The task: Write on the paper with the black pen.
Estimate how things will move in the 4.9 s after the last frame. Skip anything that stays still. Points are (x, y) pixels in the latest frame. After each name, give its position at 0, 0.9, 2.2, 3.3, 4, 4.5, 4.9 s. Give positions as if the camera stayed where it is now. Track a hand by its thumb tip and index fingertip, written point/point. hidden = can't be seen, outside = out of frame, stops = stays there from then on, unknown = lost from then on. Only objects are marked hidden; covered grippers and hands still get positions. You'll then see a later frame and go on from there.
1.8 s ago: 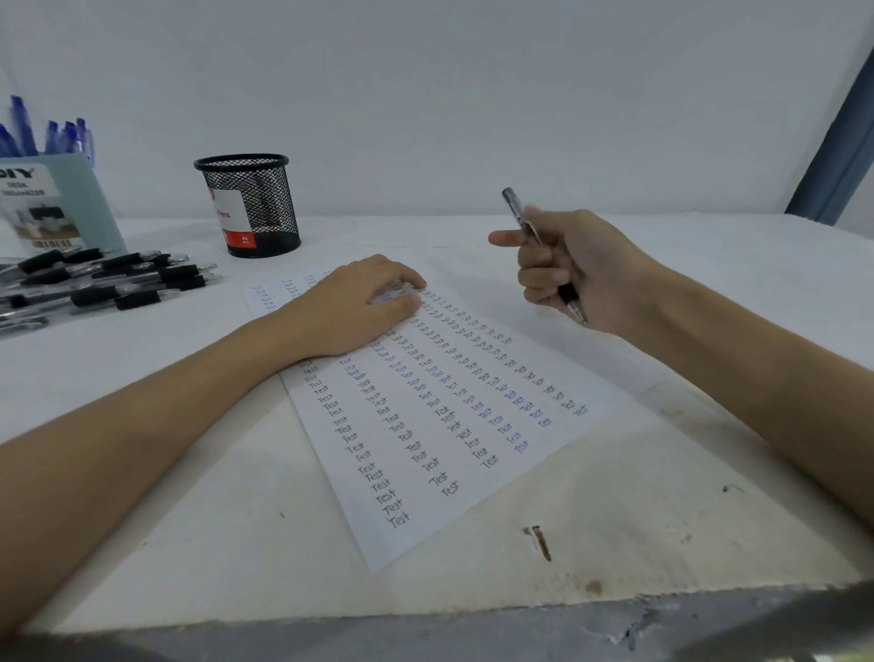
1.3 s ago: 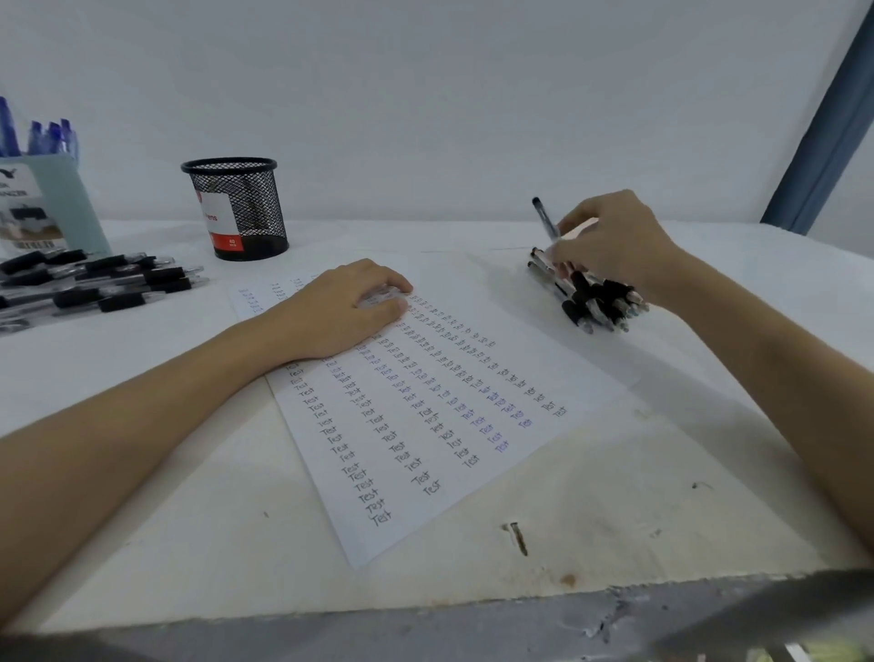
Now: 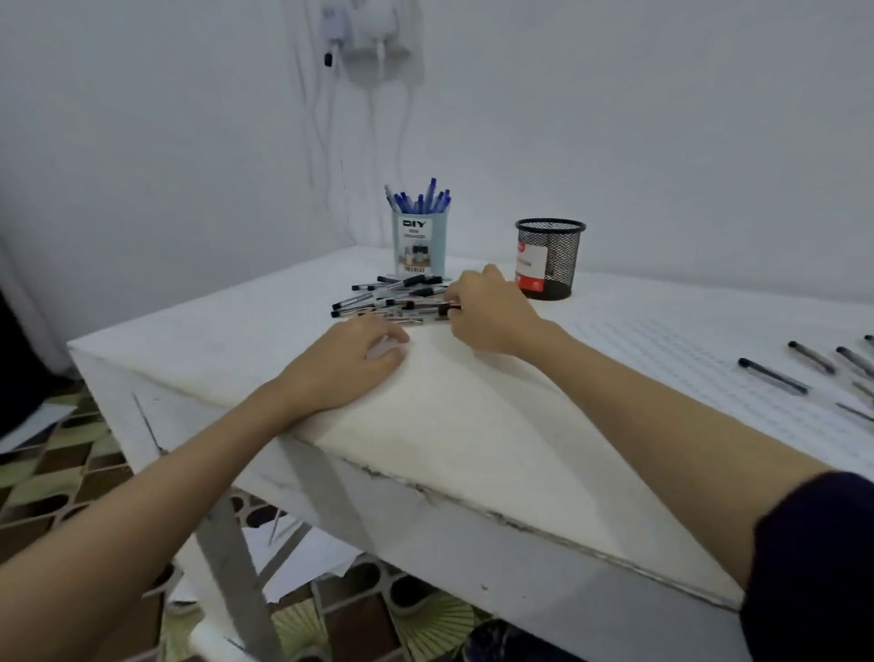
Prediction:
black retractable pen: (434, 313) (688, 268) (864, 359) outside outside outside outside
left hand: (402, 346)/(410, 337) (509, 344)/(509, 349) (691, 389)/(691, 371) (688, 369)/(692, 357) (707, 371)/(721, 355) stops
right hand: (459, 303)/(450, 299) (657, 296)/(667, 285) (853, 363)/outside outside/(778, 316) (808, 381)/(870, 398) (803, 381)/outside (806, 380)/outside

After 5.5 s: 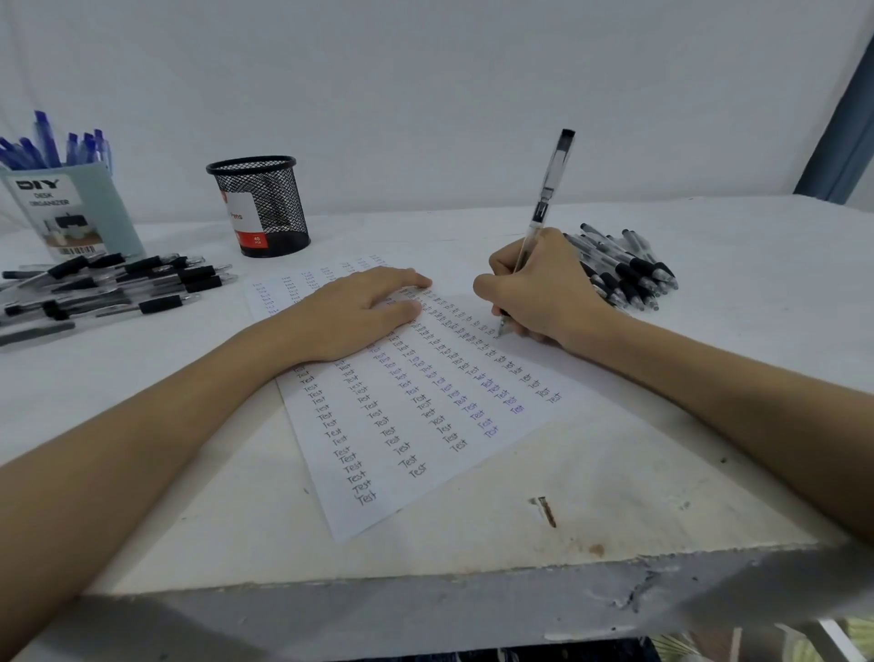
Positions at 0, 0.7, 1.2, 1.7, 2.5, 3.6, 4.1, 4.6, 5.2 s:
black retractable pen: (537, 228) (545, 221) (537, 249) (570, 225) hidden hidden hidden hidden hidden
black retractable pen: (93, 318) (93, 318) (93, 318) (93, 318) (93, 318) (124, 186) (509, 195) (558, 219) (541, 229)
left hand: (420, 300)/(437, 278) (420, 301)/(438, 279) (420, 301)/(437, 278) (419, 298)/(436, 278) (355, 287)/(371, 278) outside/(1, 368) (339, 304)/(360, 305) (453, 296)/(464, 283) (452, 294)/(462, 281)
right hand: (493, 286)/(525, 285) (489, 256)/(507, 269) (512, 214)/(495, 244) (570, 221)/(571, 242) (450, 178)/(458, 195) (42, 118)/(75, 168) (457, 116)/(432, 152) (487, 256)/(509, 255) (495, 288)/(527, 290)

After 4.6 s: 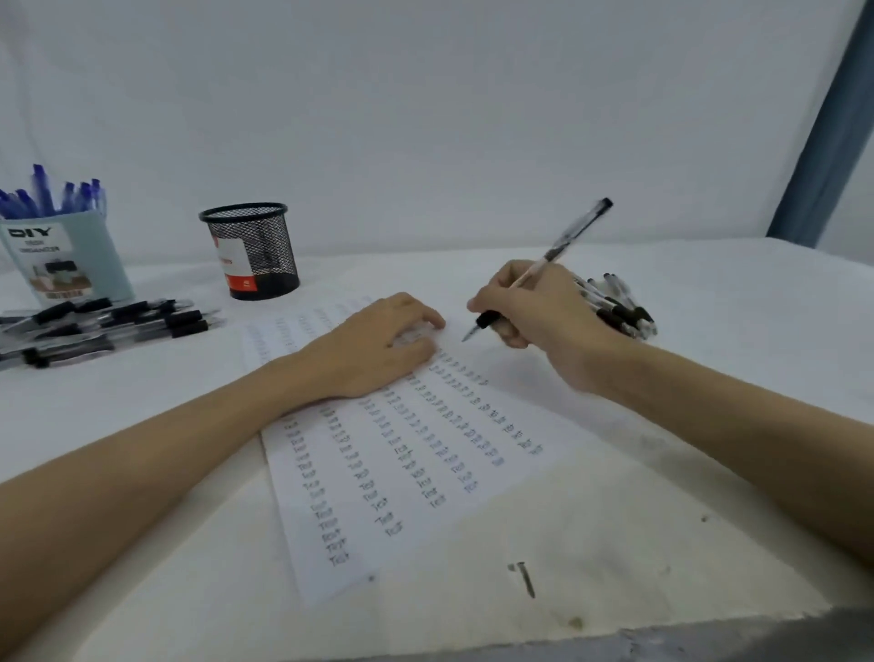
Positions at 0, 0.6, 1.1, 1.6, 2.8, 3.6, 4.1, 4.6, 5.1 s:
black retractable pen: (538, 269) (521, 280) (523, 284) (520, 283) (549, 273) (566, 278) (596, 297) hidden hidden
black retractable pen: (123, 345) (123, 345) (123, 345) (123, 345) (123, 345) (123, 345) (123, 345) (103, 348) (82, 352)
left hand: (437, 342)/(449, 326) (436, 340)/(448, 325) (440, 343)/(448, 329) (435, 339)/(446, 324) (440, 340)/(448, 326) (439, 341)/(449, 324) (433, 338)/(448, 324) (166, 364)/(195, 356) outside
right hand: (470, 303)/(491, 303) (478, 334)/(508, 339) (481, 334)/(511, 334) (482, 334)/(514, 339) (482, 312)/(501, 324) (551, 260)/(538, 286) (577, 287)/(569, 292) (289, 284)/(301, 293) (85, 326)/(76, 321)

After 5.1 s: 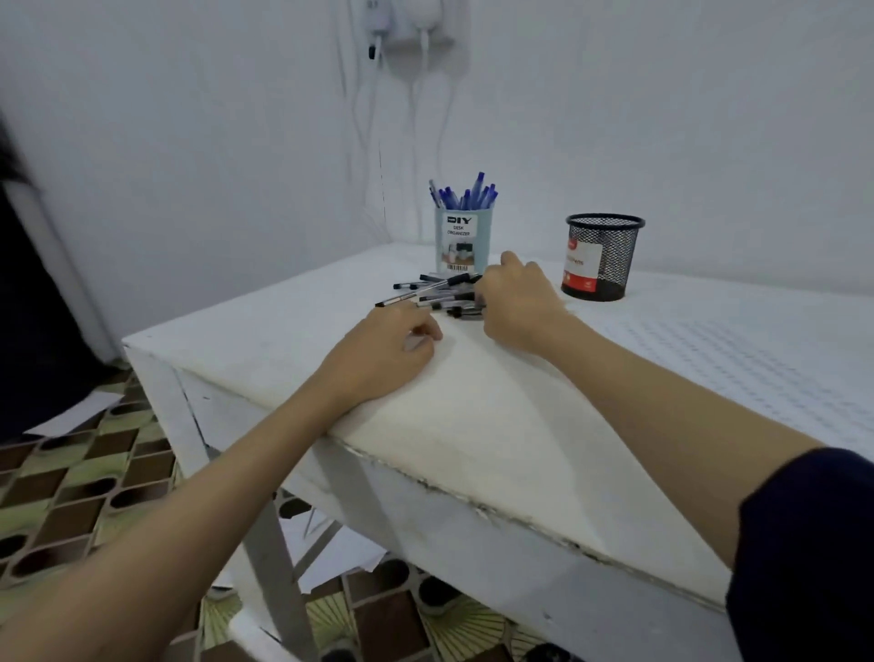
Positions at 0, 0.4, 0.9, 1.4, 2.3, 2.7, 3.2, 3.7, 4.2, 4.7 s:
black retractable pen: (475, 313) (495, 264) outside outside outside outside outside outside outside outside
left hand: (425, 338)/(439, 337) (426, 338)/(439, 339) (671, 369)/(680, 378) (820, 392)/(829, 390) (835, 404)/(841, 386) stops
right hand: (492, 295)/(482, 290) (507, 263)/(496, 259) outside outside outside outside outside outside outside outside

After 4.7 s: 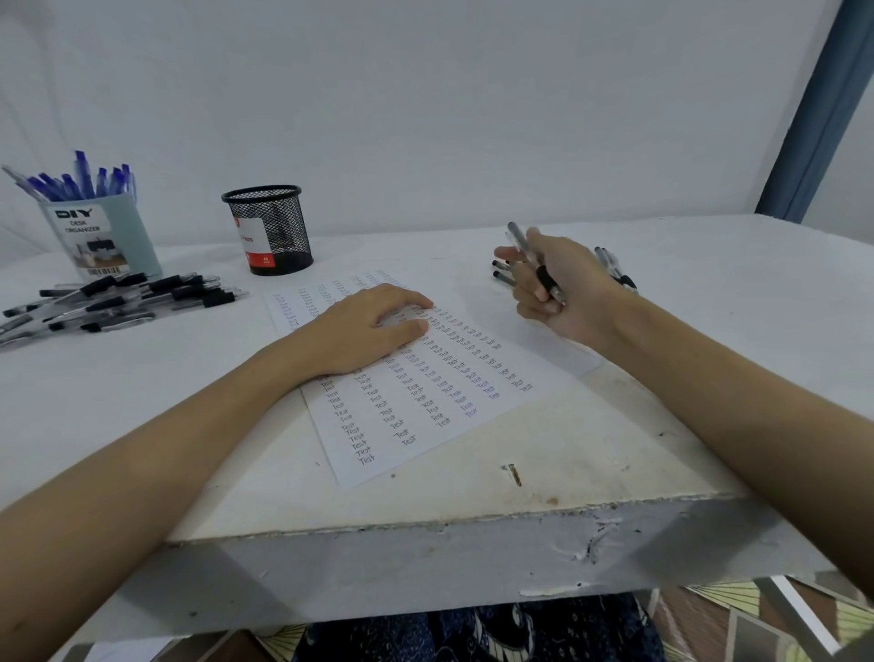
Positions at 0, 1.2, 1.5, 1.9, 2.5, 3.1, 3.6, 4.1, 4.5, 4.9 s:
black retractable pen: hidden hidden hidden (77, 317) (139, 186) (515, 231) (542, 249) (538, 256) stops
left hand: (426, 318)/(438, 303) (364, 305)/(372, 300) (109, 350)/(128, 338) (23, 368)/(37, 360) (17, 370)/(38, 363) (363, 321)/(372, 317) (423, 309)/(429, 299) stops
right hand: (523, 230)/(500, 258) (511, 201)/(513, 213) (219, 247)/(233, 256) (81, 309)/(67, 291) (116, 121)/(108, 121) (529, 111)/(468, 174) (471, 266)/(486, 285) (498, 307)/(520, 313) stops

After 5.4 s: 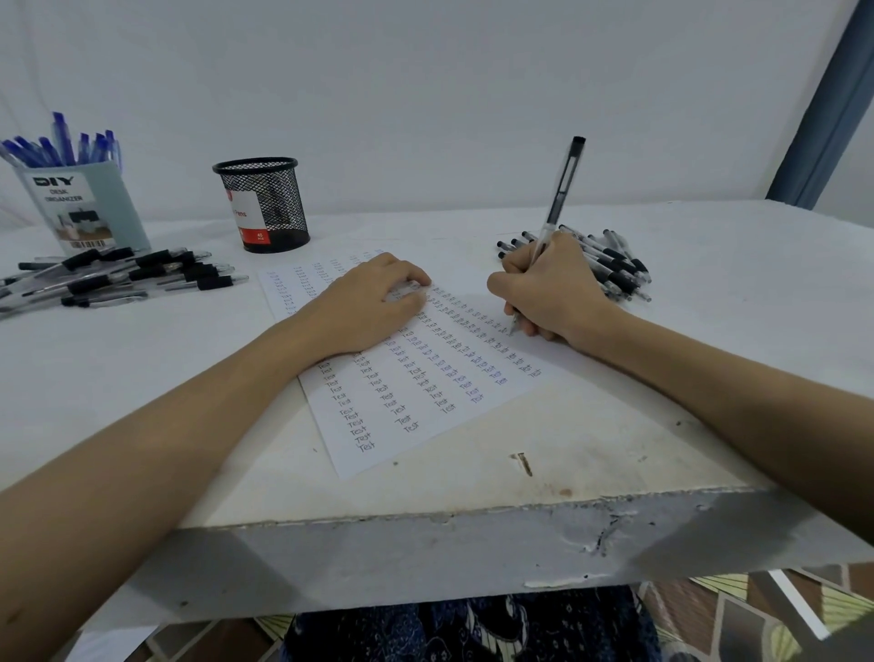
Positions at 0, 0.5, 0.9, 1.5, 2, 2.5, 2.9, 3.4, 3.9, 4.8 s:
black retractable pen: (548, 232) (560, 226) (556, 242) (591, 250) hidden hidden hidden hidden hidden hidden
black retractable pen: (182, 285) (182, 285) (182, 285) (182, 285) (182, 285) (182, 285) (154, 292) (181, 225) (495, 213) (568, 231)
left hand: (424, 289)/(433, 280) (425, 288)/(433, 280) (425, 288)/(433, 280) (424, 289)/(433, 282) (426, 288)/(433, 280) (121, 317)/(140, 312) (16, 344)/(39, 333) (21, 346)/(45, 332) (367, 316)/(376, 308) (450, 300)/(461, 286)
right hand: (504, 287)/(529, 290) (498, 270)/(517, 290) (552, 188)/(531, 237) (568, 252)/(575, 253) (580, 214)/(583, 230) (215, 244)/(221, 249) (156, 290)/(151, 280) (168, 217)/(148, 211) (507, 114)/(521, 189) (482, 262)/(499, 305)

